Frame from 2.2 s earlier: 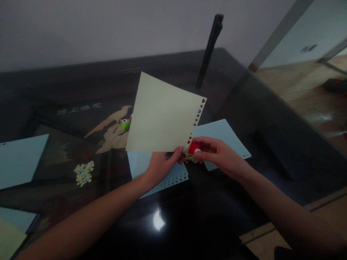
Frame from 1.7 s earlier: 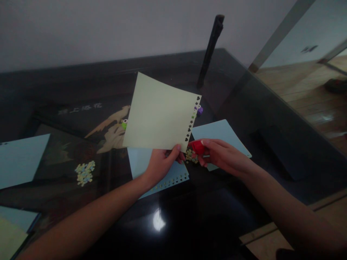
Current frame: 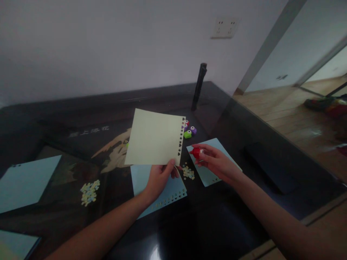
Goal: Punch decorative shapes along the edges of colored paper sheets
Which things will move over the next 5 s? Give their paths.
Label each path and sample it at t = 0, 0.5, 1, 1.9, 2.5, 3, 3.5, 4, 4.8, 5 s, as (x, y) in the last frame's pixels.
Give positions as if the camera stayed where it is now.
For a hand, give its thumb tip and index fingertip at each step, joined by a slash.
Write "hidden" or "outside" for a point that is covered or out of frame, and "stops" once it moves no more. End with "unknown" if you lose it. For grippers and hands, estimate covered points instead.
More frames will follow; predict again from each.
pale yellow paper sheet: (156, 139) (154, 139) (158, 140) (169, 140) (198, 148) (218, 159) (214, 160) (214, 160) (214, 161) (212, 162)
red craft punch: (197, 152) (201, 127) (196, 124) hidden hidden (194, 127) stops
left hand: (176, 159)/(180, 170) (176, 157)/(180, 170) (176, 159)/(180, 170) (181, 163)/(182, 174) (182, 157)/(182, 156) (194, 149)/(194, 139) (192, 152)/(193, 143) (192, 154)/(191, 144) (192, 151)/(190, 145) (191, 145)/(192, 145)
right hand: (198, 154)/(193, 147) (199, 130)/(199, 125) (192, 123)/(192, 121) (199, 116)/(195, 121) (214, 141)/(214, 139) (233, 156)/(230, 146) (230, 158)/(226, 150) (230, 160)/(226, 151) (230, 157)/(226, 153) (231, 152)/(228, 151)

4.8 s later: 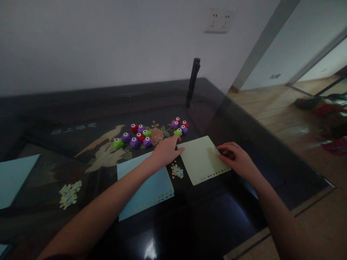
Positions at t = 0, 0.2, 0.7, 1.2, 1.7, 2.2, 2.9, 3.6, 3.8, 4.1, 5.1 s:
pale yellow paper sheet: (203, 159) (197, 165) stops
light blue paper sheet: (145, 184) (145, 184) (145, 184) (145, 184) (144, 182) (140, 178) (136, 173) (144, 170) (141, 163) (145, 157) (189, 141)
left hand: (182, 149)/(180, 143) (181, 143)/(182, 143) (129, 159)/(130, 160) (129, 175)/(124, 162) (129, 177)/(126, 163) (123, 165)/(125, 158) (118, 158)/(119, 156) (129, 171)/(132, 172) (126, 165)/(129, 167) (113, 153)/(119, 157) (122, 143)/(118, 141)
right hand: (219, 155)/(216, 151) (221, 150)/(218, 149) (196, 152)/(194, 151) (158, 163)/(153, 148) (159, 161)/(154, 152) (159, 151)/(155, 152) (156, 151)/(154, 146) (157, 165)/(156, 162) (157, 164)/(157, 161) (159, 160)/(160, 157) (195, 152)/(196, 151)

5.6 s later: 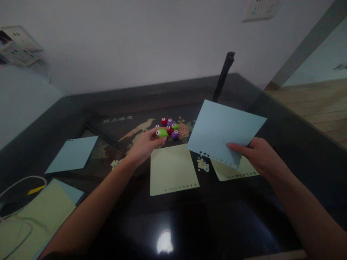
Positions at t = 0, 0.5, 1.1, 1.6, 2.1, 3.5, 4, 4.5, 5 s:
light blue paper sheet: (224, 133) (229, 126) (231, 125) (230, 125) (230, 126) (226, 137) stops
green craft punch: (162, 133) (192, 152) (195, 149) (195, 149) stops
left hand: (167, 139)/(169, 131) (193, 150)/(196, 149) (198, 153)/(198, 148) (200, 153)/(197, 151) stops
right hand: (227, 145)/(227, 145) (229, 142)/(229, 139) (230, 141)/(231, 141) (228, 143)/(232, 146) (229, 143)/(233, 150) (228, 146)/(231, 150) (228, 146)/(231, 150) (228, 146)/(237, 153) (227, 146)/(238, 154)

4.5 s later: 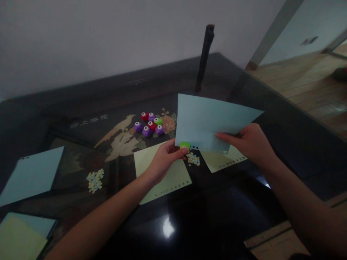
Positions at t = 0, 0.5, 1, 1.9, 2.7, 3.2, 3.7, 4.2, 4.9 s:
light blue paper sheet: (213, 124) (212, 125) (213, 125) (213, 124) (214, 125) (214, 126) (214, 126) (214, 127) (219, 132)
right hand: (217, 135)/(226, 141) (216, 135)/(228, 142) (216, 135)/(225, 141) (217, 135)/(224, 139) (217, 136)/(221, 137) (217, 136)/(221, 137) (216, 136)/(220, 135) (216, 137)/(221, 135) (219, 143)/(222, 139)

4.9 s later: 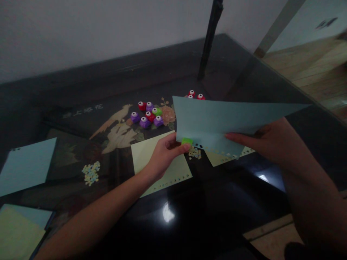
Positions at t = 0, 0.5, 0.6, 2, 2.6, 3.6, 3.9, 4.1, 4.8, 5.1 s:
light blue paper sheet: (224, 124) (231, 126) (231, 127) (242, 110) (245, 104) (248, 110) (244, 113) (243, 113) (240, 112) (231, 118)
green craft punch: (187, 142) (189, 144) (190, 145) (190, 144) (187, 142) (185, 106) (186, 106) (185, 107) (187, 104) (187, 104)
left hand: (191, 146)/(190, 140) (194, 146)/(192, 141) (195, 149)/(192, 143) (195, 151)/(191, 139) (192, 148)/(191, 137) (189, 106)/(189, 105) (192, 109)/(189, 105) (192, 112)/(188, 104) (192, 110)/(187, 99) (195, 111)/(195, 106)
right hand: (224, 136)/(228, 132) (229, 144)/(233, 147) (229, 144)/(236, 149) (239, 131)/(239, 127) (245, 124)/(245, 122) (266, 120)/(265, 128) (264, 120)/(262, 129) (263, 119)/(260, 126) (256, 119)/(255, 111) (250, 122)/(247, 117)

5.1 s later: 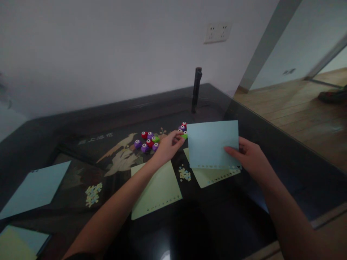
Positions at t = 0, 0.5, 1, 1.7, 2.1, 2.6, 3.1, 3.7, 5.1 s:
light blue paper sheet: (213, 144) (207, 154) (211, 156) (213, 161) (212, 162) stops
left hand: (184, 139)/(184, 135) (182, 143)/(184, 140) (187, 146)/(188, 145) (188, 150)/(189, 148) (187, 149)/(189, 148) (187, 151)/(187, 149) (188, 160)/(188, 157) (190, 160)/(189, 157) (137, 165)/(139, 163)
right hand: (224, 148)/(224, 144) (216, 152)/(217, 146) (221, 153)/(223, 139) (220, 157)/(220, 145) (221, 158)/(222, 146) (222, 153)/(223, 146) (222, 152)/(219, 148) (222, 152)/(219, 147) (176, 152)/(174, 150)

